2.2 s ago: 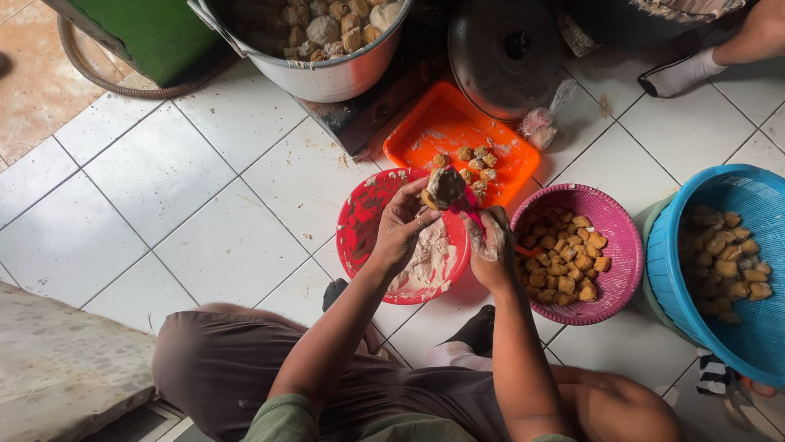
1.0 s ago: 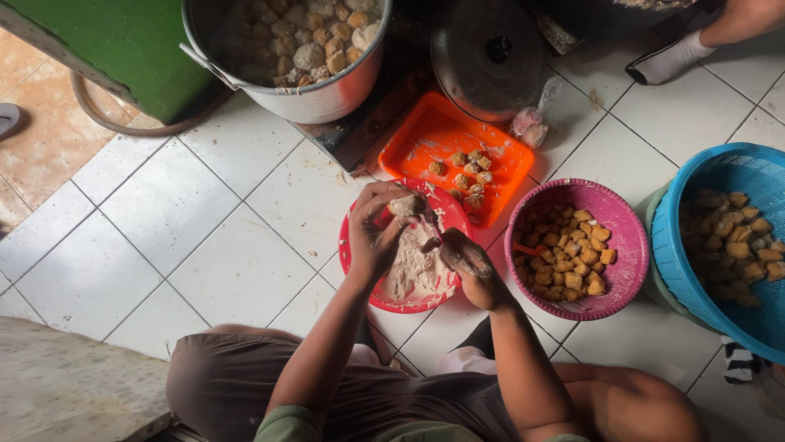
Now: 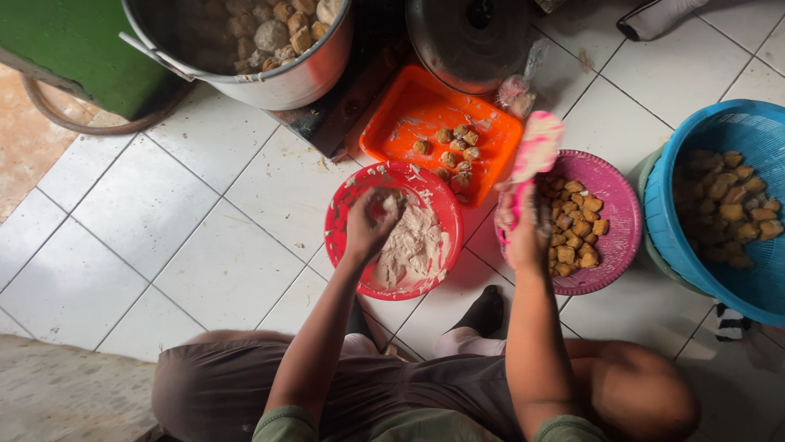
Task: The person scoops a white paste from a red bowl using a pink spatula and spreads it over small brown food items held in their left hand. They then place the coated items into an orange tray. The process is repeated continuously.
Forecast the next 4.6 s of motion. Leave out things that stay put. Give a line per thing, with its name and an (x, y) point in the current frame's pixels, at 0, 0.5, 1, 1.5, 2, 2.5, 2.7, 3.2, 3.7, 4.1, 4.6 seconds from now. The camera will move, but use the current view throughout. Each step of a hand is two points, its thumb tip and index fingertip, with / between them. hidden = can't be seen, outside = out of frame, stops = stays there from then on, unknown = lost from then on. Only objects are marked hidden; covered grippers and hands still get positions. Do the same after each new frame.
pink spatula: (531, 162) (596, 184) (614, 217) (594, 191) (553, 200) (409, 225) (403, 256) (399, 290) (401, 223) (441, 203) (435, 203)
brown fried tofu piece: (388, 204) (423, 182) (434, 149) stops
brown fried tofu piece: hidden hidden hidden hidden (519, 201) hidden hidden hidden (352, 242) (421, 227) (417, 230)
left hand: (399, 209)/(392, 196) (437, 184)/(427, 174) (409, 184)/(407, 177) (410, 223)/(411, 218) (437, 217)/(444, 210) (317, 237)/(319, 233) (328, 274)/(334, 268) (344, 272)/(351, 271) (353, 236)/(351, 228) (416, 233)/(419, 226) (414, 233)/(421, 231)
right hand: (531, 188)/(501, 193) (580, 194)/(569, 190) (581, 204)/(588, 203) (590, 199)/(594, 193) (525, 197)/(525, 197) (416, 240)/(414, 225) (414, 262)/(409, 254) (408, 294)/(403, 288) (401, 248)/(406, 250) (423, 238)/(434, 228) (430, 228)/(433, 237)

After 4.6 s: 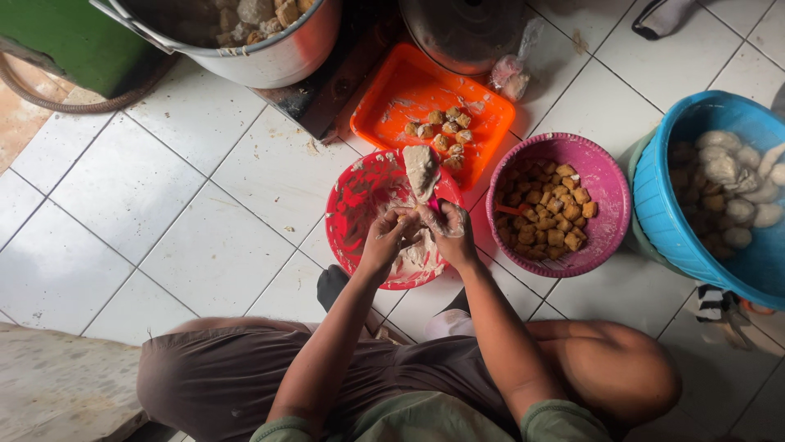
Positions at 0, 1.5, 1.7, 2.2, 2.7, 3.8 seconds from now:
pink spatula: (427, 187) (447, 172) (414, 204) (411, 204) (410, 207) (605, 190)
brown fried tofu piece: (408, 214) (376, 162) (378, 173) (374, 179) (370, 173) (421, 144)
left hand: (405, 216)/(413, 215) (377, 179)/(374, 154) (380, 190)/(378, 164) (385, 192)/(379, 172) (384, 180)/(372, 166) (424, 159)/(403, 109)
right hand: (421, 211)/(424, 220) (465, 190)/(466, 192) (438, 222)/(448, 212) (435, 223)/(446, 221) (430, 221)/(416, 236) (565, 200)/(564, 209)

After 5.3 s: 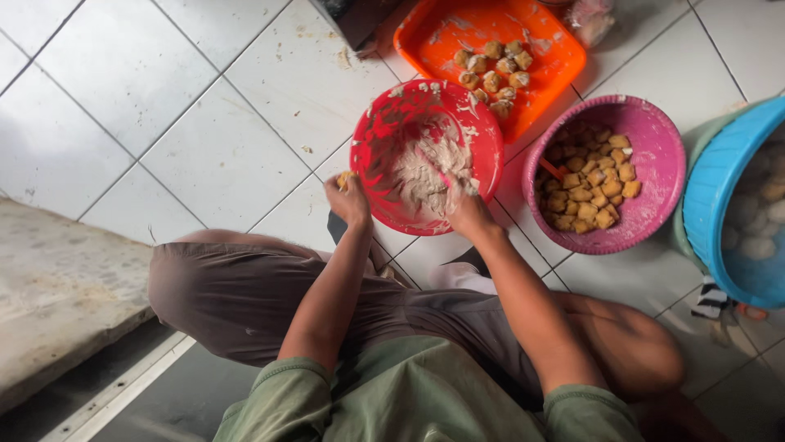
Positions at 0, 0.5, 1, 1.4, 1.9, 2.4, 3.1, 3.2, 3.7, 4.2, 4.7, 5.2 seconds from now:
pink spatula: (434, 169) (410, 218) (417, 163) (475, 116) (445, 136) (471, 129) (470, 138) (482, 129) (457, 143) (437, 146) (511, 128) (610, 153)
brown fried tofu piece: (345, 180) (355, 201) (365, 171) (432, 168) (415, 121) (436, 105) (417, 118) (412, 112) (414, 123) (414, 115) (430, 112) (454, 74)
left hand: (349, 171)/(340, 171) (355, 193)/(346, 200) (366, 165)/(358, 168) (438, 165)/(443, 168) (416, 120)/(419, 124) (418, 121)/(430, 99) (430, 132)/(420, 106) (422, 129)/(413, 98) (421, 144)/(416, 111) (421, 132)/(406, 108) (434, 124)/(432, 95) (471, 75)/(461, 29)
right hand: (449, 196)/(452, 174) (426, 228)/(426, 219) (417, 188)/(418, 188) (453, 153)/(461, 147) (465, 158)/(448, 163) (491, 151)/(492, 145) (488, 160)/(498, 149) (498, 152)/(503, 145) (480, 165)/(480, 157) (461, 175)/(441, 176) (516, 155)/(486, 158) (586, 170)/(577, 169)

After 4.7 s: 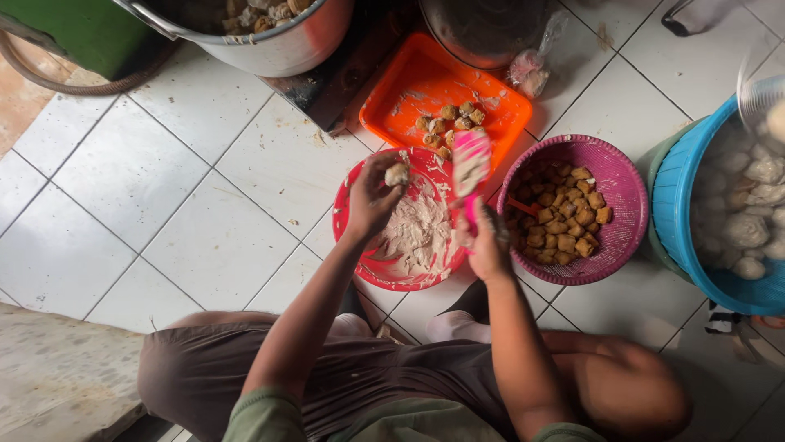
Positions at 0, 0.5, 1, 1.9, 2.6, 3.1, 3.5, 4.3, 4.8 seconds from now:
pink spatula: (471, 178) (571, 186) (575, 205) (420, 192) (386, 256) (371, 254) (421, 182) (458, 161) (442, 173)
brown fried tofu piece: (396, 174) (419, 136) (406, 138) stops
brown fried tofu piece: hidden hidden hidden (362, 210) hidden hidden (412, 204) (425, 199) (394, 163)
left hand: (401, 184)/(395, 160) (434, 136)/(417, 100) (402, 196)/(398, 168) (367, 203)/(371, 205) (336, 244)/(341, 245) (329, 246)/(329, 241) (390, 204)/(401, 185) (420, 201)/(421, 199) (390, 167)/(394, 167)
right hand: (480, 201)/(455, 208) (553, 204)/(545, 204) (546, 214)/(561, 223) (412, 220)/(426, 202) (387, 263)/(380, 252) (376, 262)/(371, 263) (408, 217)/(412, 209) (435, 199)/(438, 192) (452, 194)/(434, 209)

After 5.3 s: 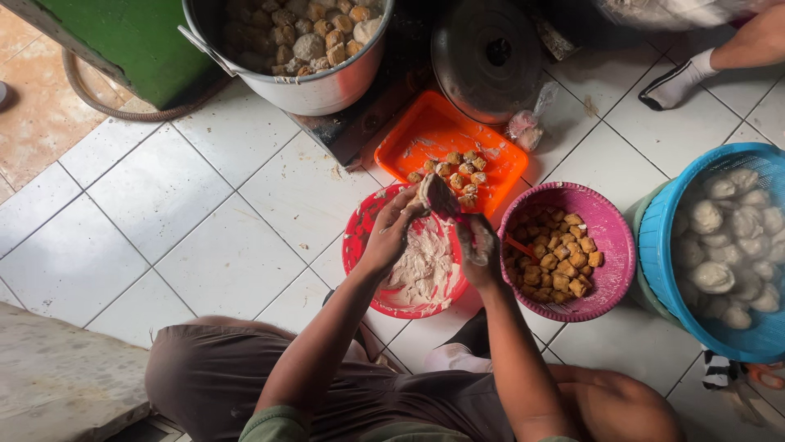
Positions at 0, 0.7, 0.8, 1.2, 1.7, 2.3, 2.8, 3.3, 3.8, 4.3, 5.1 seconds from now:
pink spatula: (444, 204) (449, 203) (448, 205) (459, 199) (434, 213) (431, 214) (444, 206) (565, 219) (569, 251) (547, 228) (486, 204)
brown fried tofu piece: (420, 198) (418, 204) (414, 199) (398, 185) (400, 191) (409, 196) (389, 173) (422, 181) (428, 173) stops
left hand: (415, 205)/(423, 187) (428, 220)/(420, 188) (425, 213)/(421, 192) (400, 188)/(399, 170) (388, 195)/(391, 172) (407, 207)/(399, 184) (394, 187)/(387, 174) (433, 189)/(421, 163) (415, 228)/(414, 204) (430, 275)/(431, 249) (443, 227)/(440, 216)
right hand: (462, 222)/(456, 220) (464, 223)/(468, 216) (462, 226)/(467, 218) (472, 220)/(472, 219) (455, 234)/(462, 225) (451, 242)/(441, 247) (458, 227)/(444, 240) (558, 232)/(545, 235) (533, 253)/(549, 256) (513, 237)/(530, 242) (453, 227)/(461, 223)

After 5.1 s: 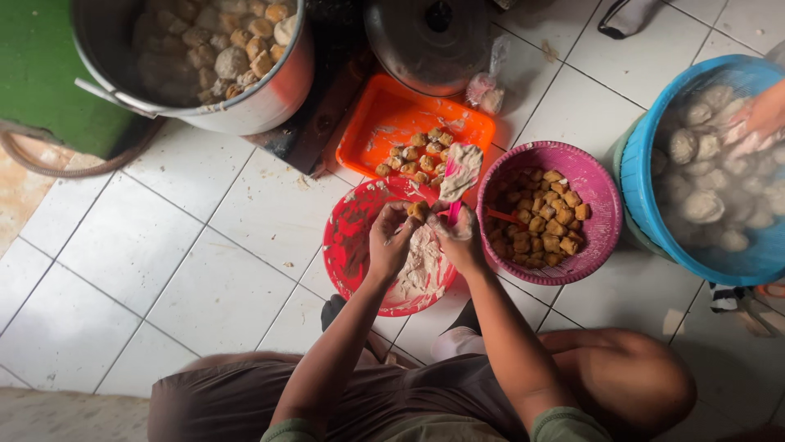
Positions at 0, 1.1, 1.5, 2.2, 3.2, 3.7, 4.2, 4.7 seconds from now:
pink spatula: (457, 184) (432, 199) (416, 199) (419, 197) (403, 206) (480, 174) (561, 173) (558, 201)
brown fried tofu piece: (418, 211) (393, 209) (401, 207) (399, 204) (363, 207) (375, 211) (403, 139) (420, 139)
left hand: (418, 218)/(413, 207) (390, 209)/(392, 211) (393, 212)/(405, 196) (393, 231)/(395, 195) (374, 218)/(364, 199) (384, 208)/(382, 203) (416, 131)/(410, 123) (397, 199)/(392, 189)
right hand: (429, 215)/(436, 209) (438, 215)/(423, 228) (431, 217)/(424, 222) (435, 217)/(437, 214) (422, 226)/(421, 226) (486, 188)/(467, 201) (567, 182)/(540, 190) (546, 217)/(563, 216)

